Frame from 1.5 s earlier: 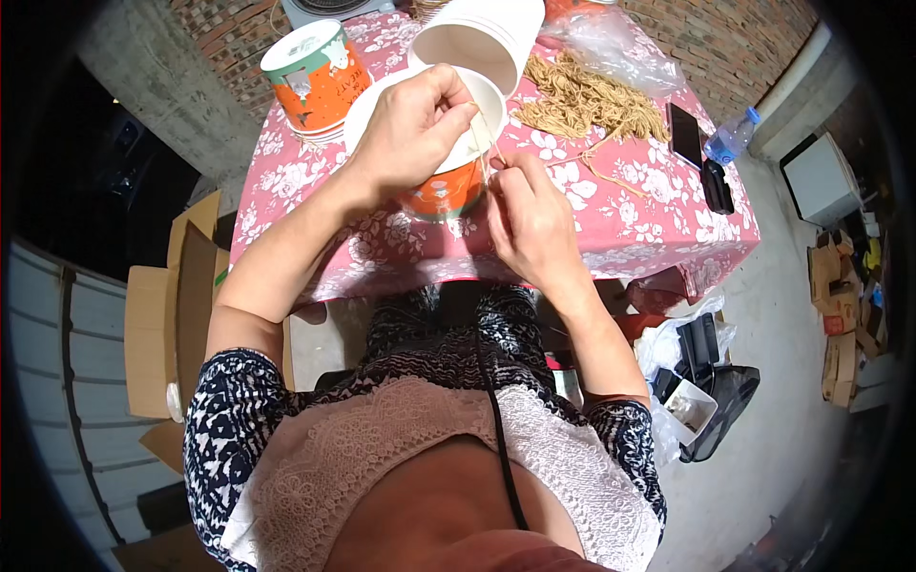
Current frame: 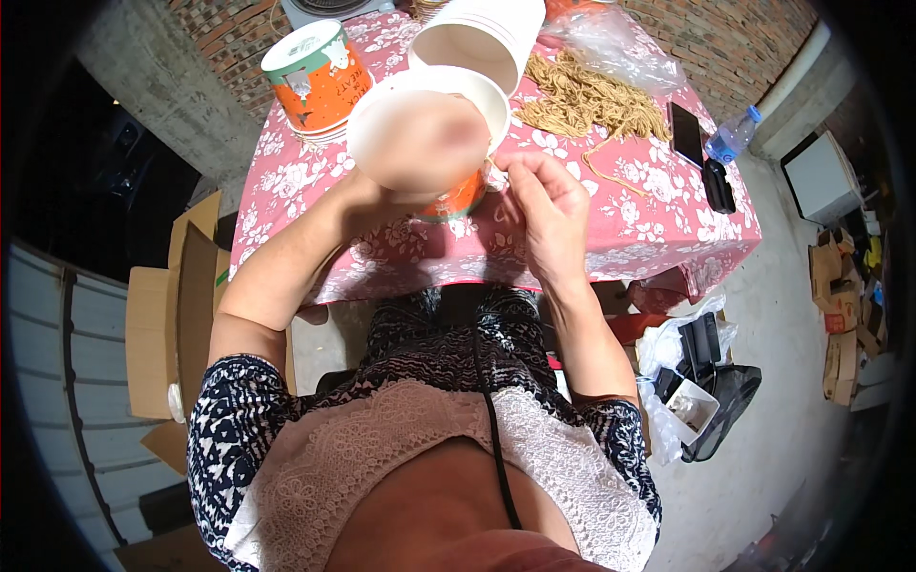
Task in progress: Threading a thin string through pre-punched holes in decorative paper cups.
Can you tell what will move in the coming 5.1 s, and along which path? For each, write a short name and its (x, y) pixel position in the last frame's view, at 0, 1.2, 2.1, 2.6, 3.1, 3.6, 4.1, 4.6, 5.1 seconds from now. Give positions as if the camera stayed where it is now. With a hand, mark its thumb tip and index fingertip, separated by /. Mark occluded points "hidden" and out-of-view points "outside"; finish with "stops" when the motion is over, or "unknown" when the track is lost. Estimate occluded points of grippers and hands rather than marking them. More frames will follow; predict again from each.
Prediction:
orange paper cup: (447, 164) (429, 138) (417, 138) (417, 138) (417, 138) (421, 149) (421, 149) (423, 157) (427, 169)
thin tan string: (491, 160) (500, 127) (477, 129) (471, 130) (473, 134) (475, 125) (473, 124) (480, 122) (475, 141)
left hand: (476, 143)/(471, 146) (386, 165)/(379, 157) (485, 195)/(482, 208) (455, 225)/(452, 218) (385, 180)/(384, 156) (398, 159)/(405, 149) (400, 139)/(414, 131) (454, 173)/(444, 173) (447, 146)/(422, 157)
right hand: (510, 165)/(493, 168) (554, 258)/(542, 247) (559, 174)/(545, 166) (479, 237)/(476, 223) (483, 212)/(486, 210) (483, 196)/(499, 209) (476, 190)/(491, 203) (470, 182)/(478, 189) (490, 199)/(492, 190)

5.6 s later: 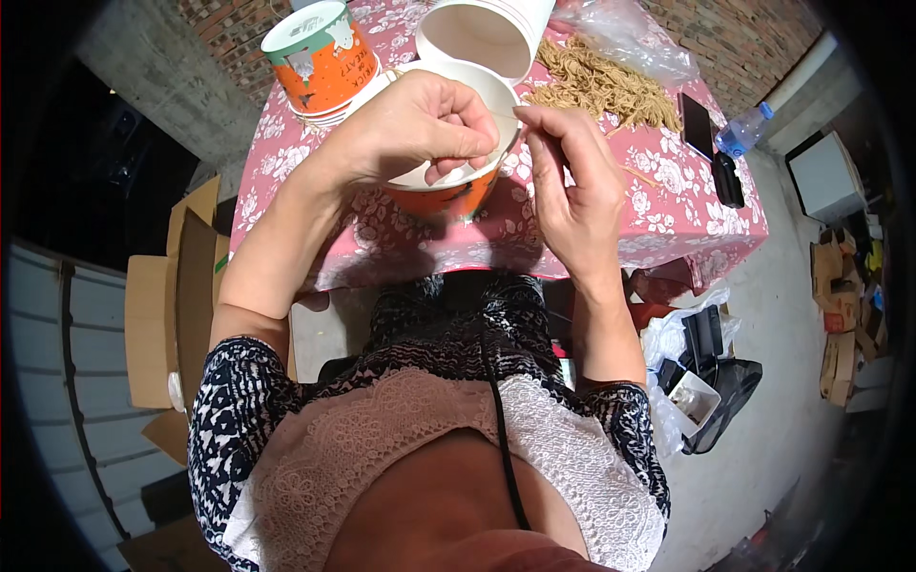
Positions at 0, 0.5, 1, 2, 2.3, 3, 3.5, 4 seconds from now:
orange paper cup: (444, 164) (436, 166) (433, 168) (443, 170) (442, 170) (445, 126) (450, 120) (451, 121)
thin tan string: (504, 117) (495, 139) (498, 133) (510, 155) (501, 160) (505, 147) stops
left hand: (494, 145)/(484, 146) (488, 150)/(494, 146) (497, 145)/(489, 149) (507, 157)/(490, 153) (501, 161)/(486, 153) (485, 164)/(482, 155) stops
right hand: (537, 139)/(529, 114) (502, 123)/(496, 104) (518, 128)/(520, 111) (523, 160)/(530, 157) (504, 174)/(511, 172) (510, 156)/(501, 142) (515, 160)/(518, 154) (511, 156)/(507, 147)

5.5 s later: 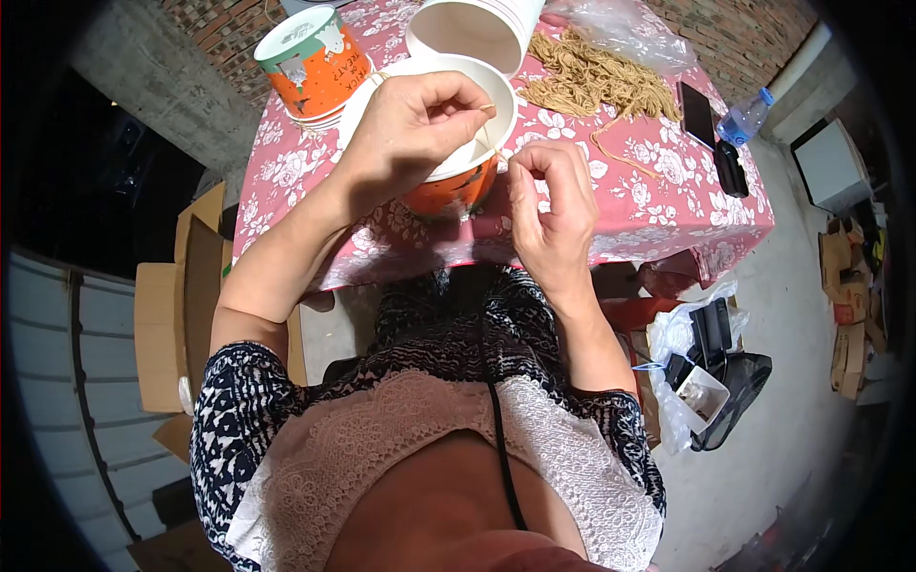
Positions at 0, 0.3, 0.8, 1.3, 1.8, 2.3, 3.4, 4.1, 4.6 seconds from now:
orange paper cup: (444, 154) (444, 148) (443, 118) (435, 120) (439, 120) (443, 123) (423, 140) (440, 144) (357, 142)
thin tan string: (490, 140) (499, 155) (497, 161) (501, 158) (496, 173) (502, 172) (433, 101) (457, 74) (390, 78)
left hand: (484, 113)/(482, 122) (494, 141)/(489, 152) (468, 174)/(466, 167) (478, 189)/(481, 182) (483, 178)/(482, 170) (481, 166)/(480, 152) (452, 206)/(452, 215) (397, 167)/(394, 162) (277, 126)/(259, 146)
right hand: (516, 168)/(524, 165) (513, 158)/(518, 154) (512, 160)/(518, 161) (511, 159)/(518, 158) (510, 176)/(514, 167) (510, 171)/(507, 174) (473, 160)/(450, 144) (539, 143)/(548, 141) (594, 162)/(582, 146)

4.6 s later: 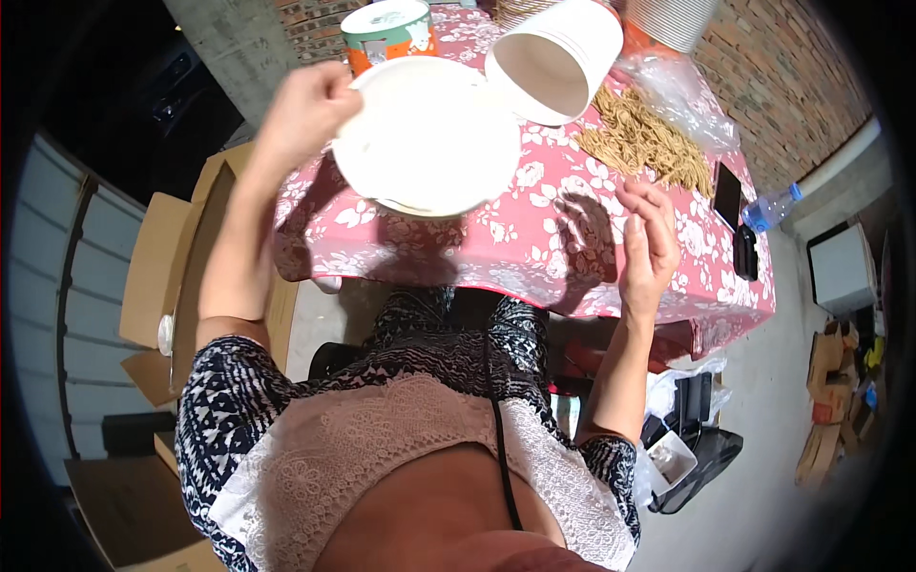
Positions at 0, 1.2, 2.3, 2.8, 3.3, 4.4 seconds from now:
orange paper cup: (426, 137) (379, 23) (397, 48) stops
orange paper cup: (537, 77) (537, 77) (543, 81) (535, 86) (528, 122) (519, 142)
left hand: (351, 98)/(330, 111) (441, 47)/(438, 46) (491, 84)/(495, 70) (491, 86)/(488, 78) (464, 90)/(465, 83) (405, 181)/(415, 182)
right hand: (629, 215)/(622, 198) (600, 223)/(596, 226) (589, 114)/(597, 117) (579, 119)/(582, 124) (706, 209)/(692, 211) (641, 215)/(651, 213)

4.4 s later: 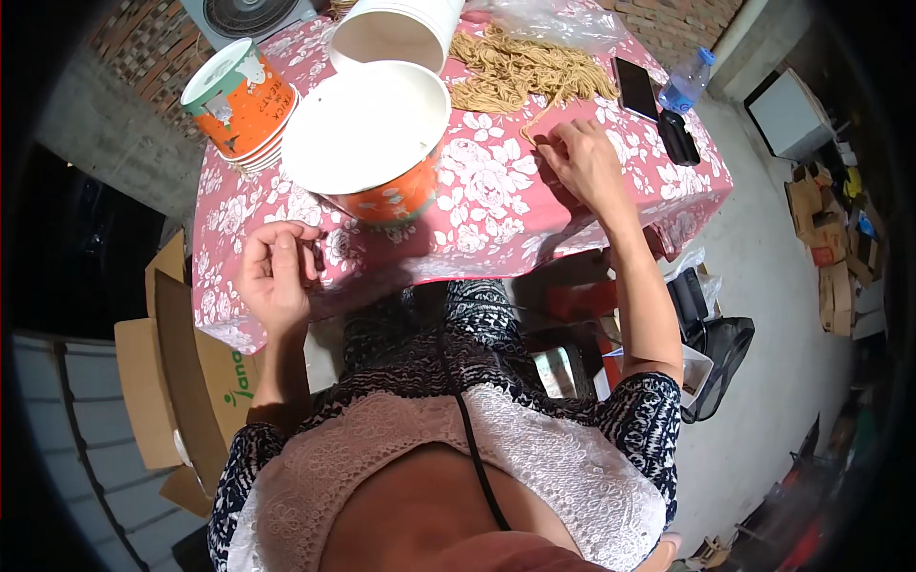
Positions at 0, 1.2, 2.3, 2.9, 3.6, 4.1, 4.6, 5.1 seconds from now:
orange paper cup: (369, 140) (369, 140) (369, 140) (369, 140) (369, 140) (387, 141) (389, 147) (389, 150)
thin tan string: (531, 132) (561, 131) (538, 162) (502, 212) (512, 208) (529, 161) stops
left hand: (284, 234)/(295, 229) (553, 137)/(552, 145) (473, 263)/(469, 272) (412, 279)/(405, 275) (402, 254)/(400, 250) (354, 133)/(357, 140) (402, 148)/(410, 134) (417, 161)/(432, 150)
right hand: (548, 148)/(559, 142) (568, 143)/(572, 149) (475, 248)/(462, 217) (426, 263)/(410, 251) (440, 249)/(434, 241) (460, 176)/(465, 185) (448, 174)/(454, 182) (441, 167)/(443, 173)

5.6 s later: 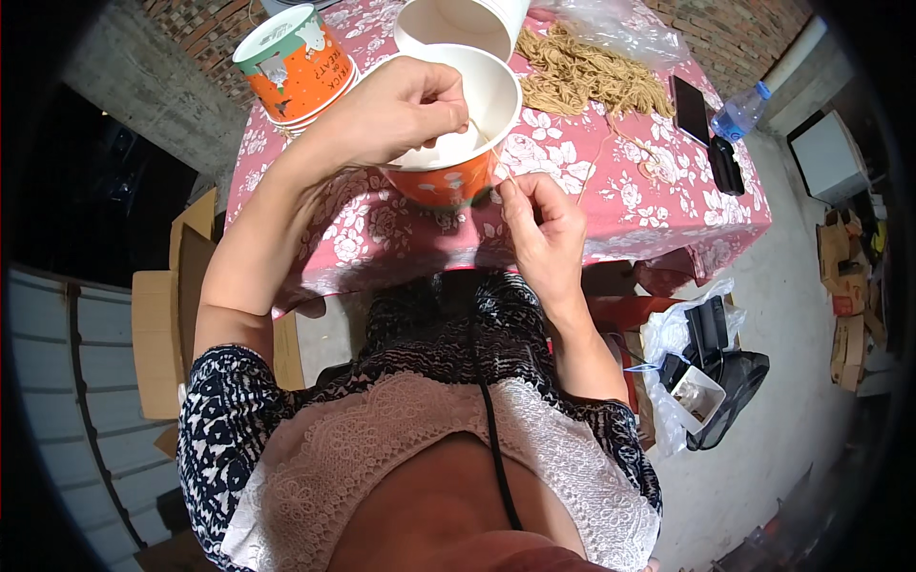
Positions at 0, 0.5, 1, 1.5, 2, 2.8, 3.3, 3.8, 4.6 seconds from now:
orange paper cup: (449, 140) (444, 152) (444, 155) (442, 159) (443, 160) (446, 113) (460, 125) stops
thin tan string: (501, 164) (517, 161) (519, 121) (508, 141) (507, 114) (504, 103) (487, 151) (497, 156) (503, 144)
left hand: (466, 123)/(449, 136) (504, 137)/(503, 137) (510, 134)/(500, 140) (506, 137)/(495, 138) (496, 150)/(493, 140) (481, 130)/(478, 123) (463, 116)/(458, 125) (470, 119)/(466, 119) (475, 122)/(481, 115)
right hand: (502, 188)/(504, 199) (546, 174)/(532, 178) (547, 152)/(541, 137) (523, 140)/(528, 136) (530, 135)/(520, 116) (505, 137)/(499, 120) (503, 180)/(505, 172) (508, 180)/(511, 173) (515, 151)/(501, 159)

